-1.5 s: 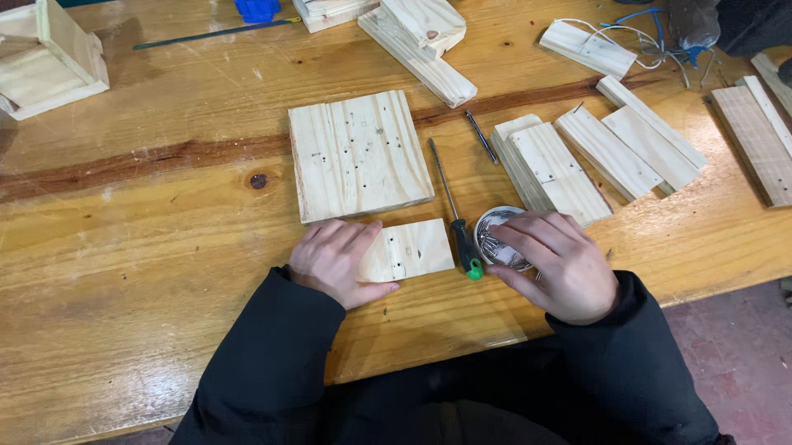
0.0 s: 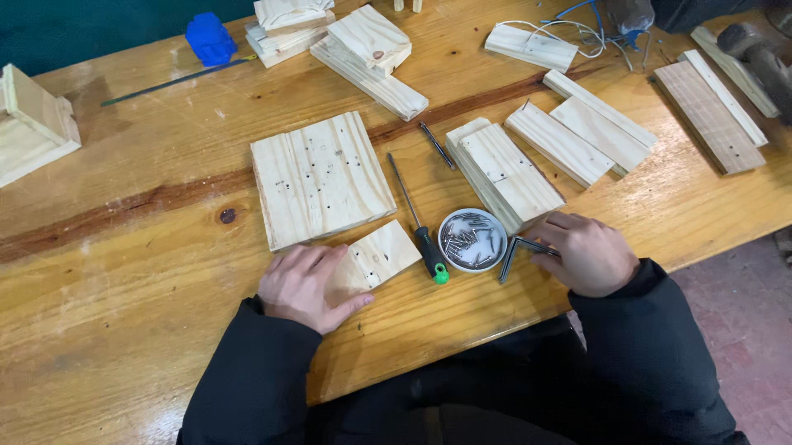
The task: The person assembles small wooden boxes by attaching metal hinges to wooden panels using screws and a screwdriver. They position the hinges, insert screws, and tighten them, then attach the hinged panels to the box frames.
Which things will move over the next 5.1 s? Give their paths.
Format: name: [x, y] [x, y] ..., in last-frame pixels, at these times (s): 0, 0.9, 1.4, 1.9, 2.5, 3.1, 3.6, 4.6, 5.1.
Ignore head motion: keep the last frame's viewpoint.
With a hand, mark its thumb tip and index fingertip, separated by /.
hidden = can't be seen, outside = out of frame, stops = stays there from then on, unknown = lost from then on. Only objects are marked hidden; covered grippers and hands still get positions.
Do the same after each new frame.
small rectangular wooden panel: [369, 263] [376, 291] [377, 291] [376, 290] [377, 288] [382, 289] stops
metal L-shaped bracket: [516, 240] [516, 240] [516, 239] [517, 238] [484, 245] [385, 271] [390, 271] [385, 278] [383, 283]
left hand: [369, 299]/[343, 250] [375, 318]/[369, 270] [373, 314]/[369, 274] [366, 309]/[356, 270] [348, 300]/[343, 262] [362, 304]/[354, 273] [361, 302]/[356, 284] stops
right hand: [531, 258]/[537, 245] [533, 253]/[530, 241] [540, 249]/[522, 235] [542, 248]/[536, 240] [496, 237]/[496, 241] [395, 249]/[399, 252] [410, 271]/[400, 249] [399, 263]/[387, 254] [378, 265]/[372, 259]

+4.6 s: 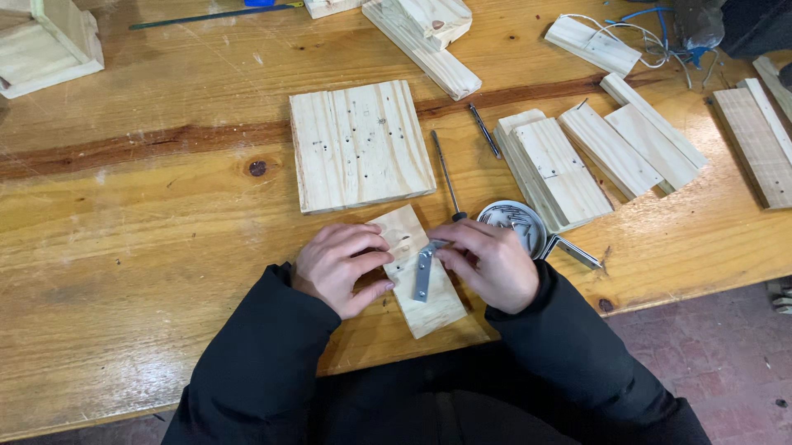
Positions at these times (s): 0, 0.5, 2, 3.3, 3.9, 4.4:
right hand: [441, 248]/[431, 237] [419, 247]/[415, 239] [437, 256]/[435, 221] [434, 253]/[430, 219] [435, 252]/[432, 219] [433, 253]/[433, 232]

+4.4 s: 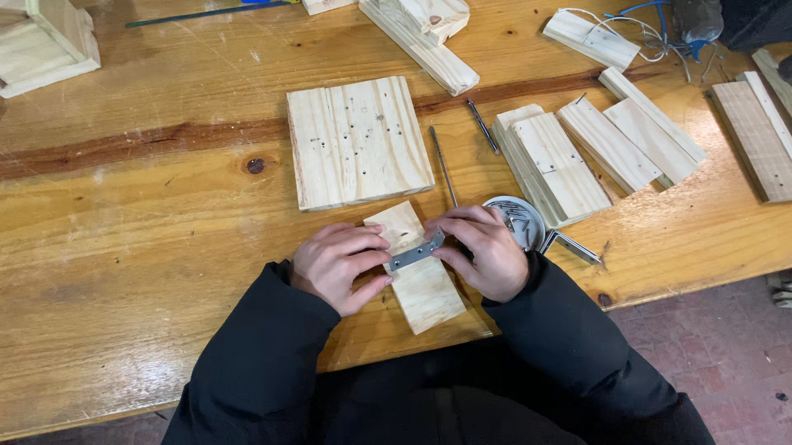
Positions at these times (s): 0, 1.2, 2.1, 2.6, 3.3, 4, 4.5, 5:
small metal screw: hidden hidden [425, 279] [422, 275] [423, 261] [423, 250] stops
left hand: [389, 278]/[387, 262] [393, 264]/[387, 256] [419, 276]/[423, 270] [411, 276]/[415, 276] [408, 264]/[406, 262] [403, 270]/[397, 263] stops
right hand: [432, 250]/[431, 228] [501, 231]/[502, 230] [436, 276]/[429, 260] [428, 274]/[424, 251] [436, 263]/[438, 240] [429, 255]/[422, 186] [425, 257]/[413, 201] [426, 254]/[406, 208]

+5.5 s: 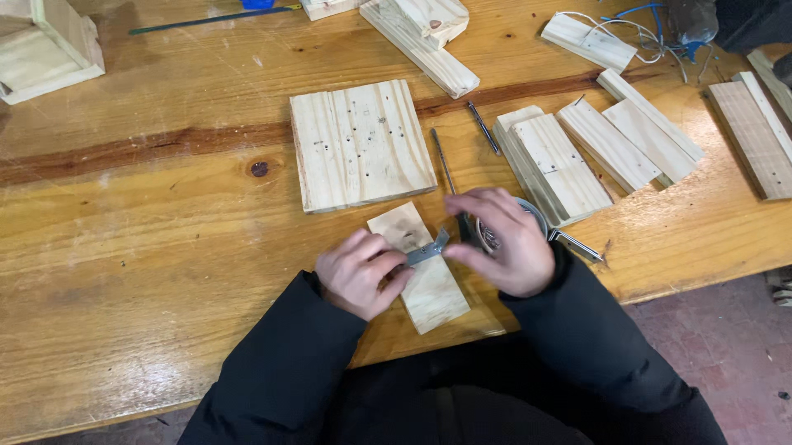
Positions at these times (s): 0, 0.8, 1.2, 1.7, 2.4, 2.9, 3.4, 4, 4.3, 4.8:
green and black screwdriver: [459, 210] [460, 206] [478, 198] [522, 183] [472, 197] hidden hidden [463, 221] [455, 221] hidden
left hand: [409, 268]/[401, 263] [424, 288]/[419, 257] [423, 287]/[420, 256] [423, 284]/[420, 256] [423, 285]/[422, 256] [424, 284]/[421, 257] [424, 287]/[422, 256] [423, 285]/[422, 257] [424, 285]/[419, 257] [414, 277]/[409, 259]
right hand: [443, 253]/[445, 205] [479, 239]/[460, 242] [482, 218]/[478, 212] [541, 173]/[580, 131] [464, 187]/[534, 130] [472, 208]/[500, 155] [464, 204]/[481, 160] [460, 197]/[494, 161] [467, 199]/[472, 157] [472, 202]/[484, 157]

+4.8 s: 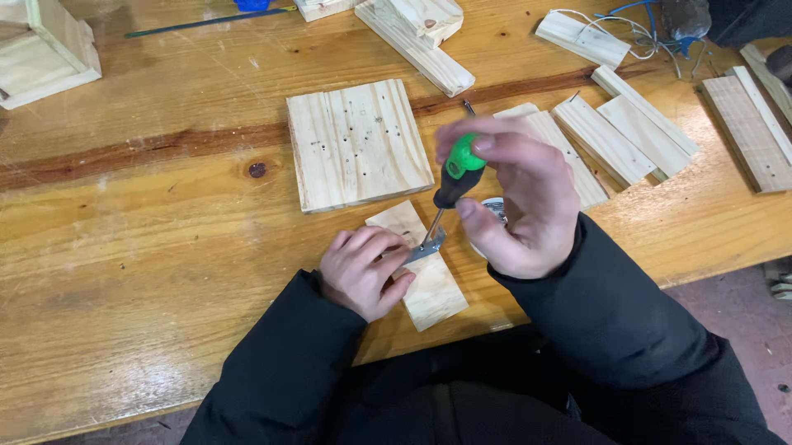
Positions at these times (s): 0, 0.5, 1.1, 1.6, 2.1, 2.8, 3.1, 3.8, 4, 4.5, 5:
left hand: [412, 274]/[408, 257] [410, 272]/[401, 255] [410, 271]/[401, 256] [399, 267]/[398, 255] [391, 273]/[398, 254] [391, 270]/[398, 254] [391, 273]/[398, 255] [393, 276]/[398, 255] [397, 272]/[397, 256] stops
right hand: [467, 196]/[478, 151] [456, 200]/[463, 160] [434, 188]/[480, 134] [442, 193]/[485, 144] [471, 193]/[486, 142] [436, 200]/[477, 152] [453, 201]/[471, 159] [458, 195]/[472, 147] [434, 189]/[467, 145] [447, 176]/[486, 130] [448, 197]/[471, 155]

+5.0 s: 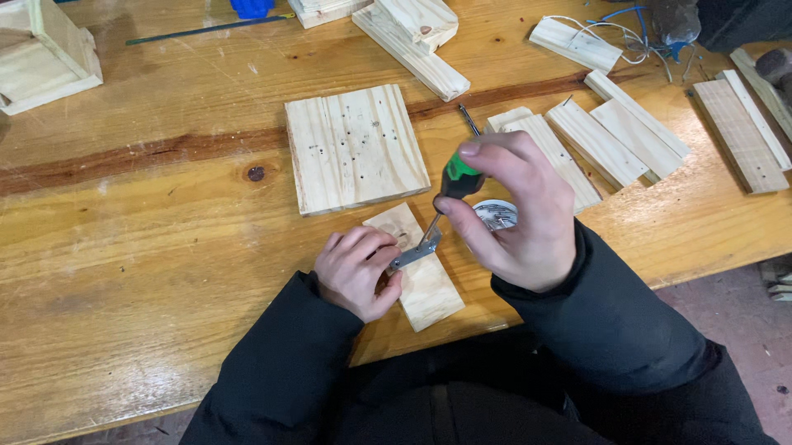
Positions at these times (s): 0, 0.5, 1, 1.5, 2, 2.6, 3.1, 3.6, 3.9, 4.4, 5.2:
small rectangular wooden panel: [413, 267] [413, 267] [413, 267] [413, 266] [414, 266] [412, 265] [407, 237] [395, 217] [366, 201] [356, 195] [373, 205]
metal L-shaped bracket: [423, 250] [424, 248] [425, 251] [426, 251] [426, 252] [422, 252] [422, 241] [415, 222] [386, 207] [381, 203] [396, 214]
green and black screwdriver: [445, 200] [513, 162] [472, 199] [448, 221] [446, 214] stops
small metal screw: [418, 251] [418, 252] [418, 253] [418, 252] [419, 253] [420, 251] [415, 240] [408, 219] [380, 202] [371, 198] [388, 208]
left hand: [398, 273]/[397, 256] [398, 271]/[397, 254] [416, 285]/[398, 253] [417, 285]/[401, 253] [413, 279]/[391, 245] [413, 278]/[373, 270] [413, 248]/[394, 236] [398, 217]/[389, 214] [366, 201]/[360, 197] [353, 201]/[345, 189] [364, 211]/[363, 197]
right hand: [444, 198]/[466, 156] [520, 171]/[566, 163] [470, 216]/[497, 222] [442, 256]/[455, 234] [440, 262]/[445, 232] [442, 237]/[437, 236] [449, 244]/[445, 240] [450, 245]/[450, 226] [496, 224]/[491, 217] [485, 230]/[480, 229] [489, 212]/[478, 201]

